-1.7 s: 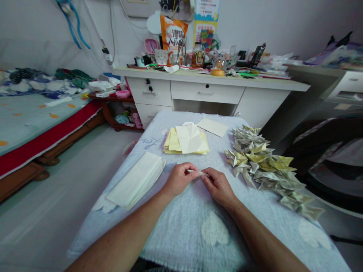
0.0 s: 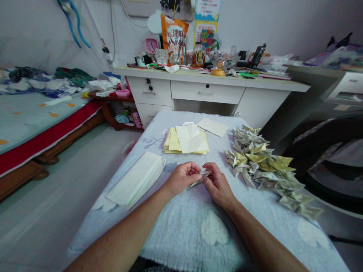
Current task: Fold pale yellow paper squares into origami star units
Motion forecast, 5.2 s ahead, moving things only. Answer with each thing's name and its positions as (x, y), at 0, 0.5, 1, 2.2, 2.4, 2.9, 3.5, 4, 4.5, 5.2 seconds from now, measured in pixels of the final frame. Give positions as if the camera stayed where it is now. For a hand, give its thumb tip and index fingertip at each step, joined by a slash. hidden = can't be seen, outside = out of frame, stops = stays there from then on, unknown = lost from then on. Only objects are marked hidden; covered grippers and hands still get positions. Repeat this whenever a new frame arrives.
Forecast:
small folded origami unit: (201, 176) (200, 179) (199, 180) (198, 180) (198, 180) (197, 180) (199, 182) (236, 165) hidden hidden
left hand: (202, 177)/(201, 172) (202, 176)/(201, 173) (200, 180)/(200, 173) (199, 180)/(199, 172) (200, 181)/(199, 172) (198, 180)/(199, 172) (200, 180)/(202, 175) (201, 181)/(203, 175) (201, 181)/(202, 176) (194, 172)/(195, 171)
right hand: (204, 178)/(202, 169) (203, 179)/(200, 171) (202, 180)/(198, 170) (200, 180)/(198, 170) (200, 180)/(198, 170) (200, 181)/(198, 171) (204, 178)/(202, 177) (243, 161)/(240, 160) (257, 159)/(255, 159) (213, 167)/(210, 166)

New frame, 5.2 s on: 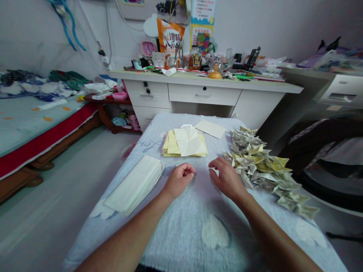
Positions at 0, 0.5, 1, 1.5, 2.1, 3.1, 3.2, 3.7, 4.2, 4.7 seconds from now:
pale cream paper square: (188, 141) (187, 139) (184, 145) (199, 167) (201, 180) stops
left hand: (193, 175)/(194, 174) (186, 171)/(187, 169) (185, 171)/(183, 157) (192, 182)/(196, 182) (196, 185)/(194, 170) (188, 180)/(194, 176) (188, 180)/(194, 175) (187, 182)/(194, 175) (187, 180)/(193, 174) (188, 179)/(192, 174)
right hand: (212, 170)/(209, 169) (190, 159)/(188, 150) (194, 158)/(190, 158) (219, 182)/(211, 167) (214, 181)/(217, 187) (214, 182)/(214, 178) (214, 182)/(214, 179) (214, 184)/(213, 185) stops

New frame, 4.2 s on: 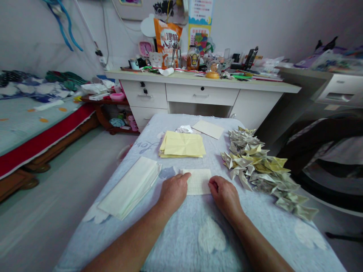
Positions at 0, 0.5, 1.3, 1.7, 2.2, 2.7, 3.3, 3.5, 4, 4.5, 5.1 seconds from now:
left hand: (184, 181)/(190, 175) (185, 180)/(190, 175) (185, 180)/(190, 175) (184, 179)/(190, 173) (192, 186)/(190, 173) (187, 193)/(189, 172) (180, 195)/(188, 173) (177, 195)/(188, 174) (180, 201)/(188, 171) (183, 184)/(190, 187) (180, 178)/(188, 178)
right hand: (211, 184)/(210, 186) (211, 183)/(210, 184) (211, 183)/(210, 185) (211, 183)/(209, 184) (210, 183)/(204, 183) (190, 188)/(202, 179) (217, 188)/(217, 169) (219, 190)/(215, 172) (206, 193)/(196, 185) (210, 188)/(205, 186) (202, 202)/(195, 201)

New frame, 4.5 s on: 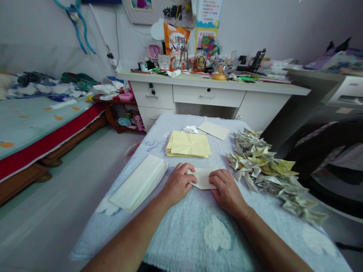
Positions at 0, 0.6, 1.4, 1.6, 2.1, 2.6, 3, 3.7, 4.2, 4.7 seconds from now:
left hand: (189, 183)/(196, 185) (186, 176)/(194, 177) (193, 191)/(195, 181) (191, 188)/(194, 183) (190, 190)/(195, 190) (194, 188)/(194, 190) (194, 187)/(193, 189) (194, 187)/(194, 186) (197, 189)/(194, 187) (194, 188)/(195, 183)
right hand: (215, 187)/(210, 185) (208, 201)/(200, 200) (206, 200)/(205, 195) (204, 197)/(206, 197) (206, 187)/(210, 192) (206, 187)/(211, 192) (206, 187)/(210, 192) (207, 185)/(210, 191) (207, 185)/(204, 185) (201, 186)/(202, 177)

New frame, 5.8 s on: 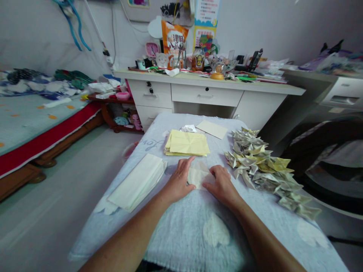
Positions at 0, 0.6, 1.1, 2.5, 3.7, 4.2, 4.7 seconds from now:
left hand: (193, 186)/(195, 158) (196, 174)/(195, 164) (186, 183)/(198, 165) (199, 181)/(195, 184) (198, 180)/(193, 181) (195, 183)/(195, 181) (189, 184)/(193, 179)
right hand: (206, 182)/(209, 176) (209, 173)/(216, 158) (211, 171)/(217, 159) (206, 188)/(207, 188) (204, 185)/(204, 184) (199, 184)/(203, 182) (199, 185)/(201, 174)

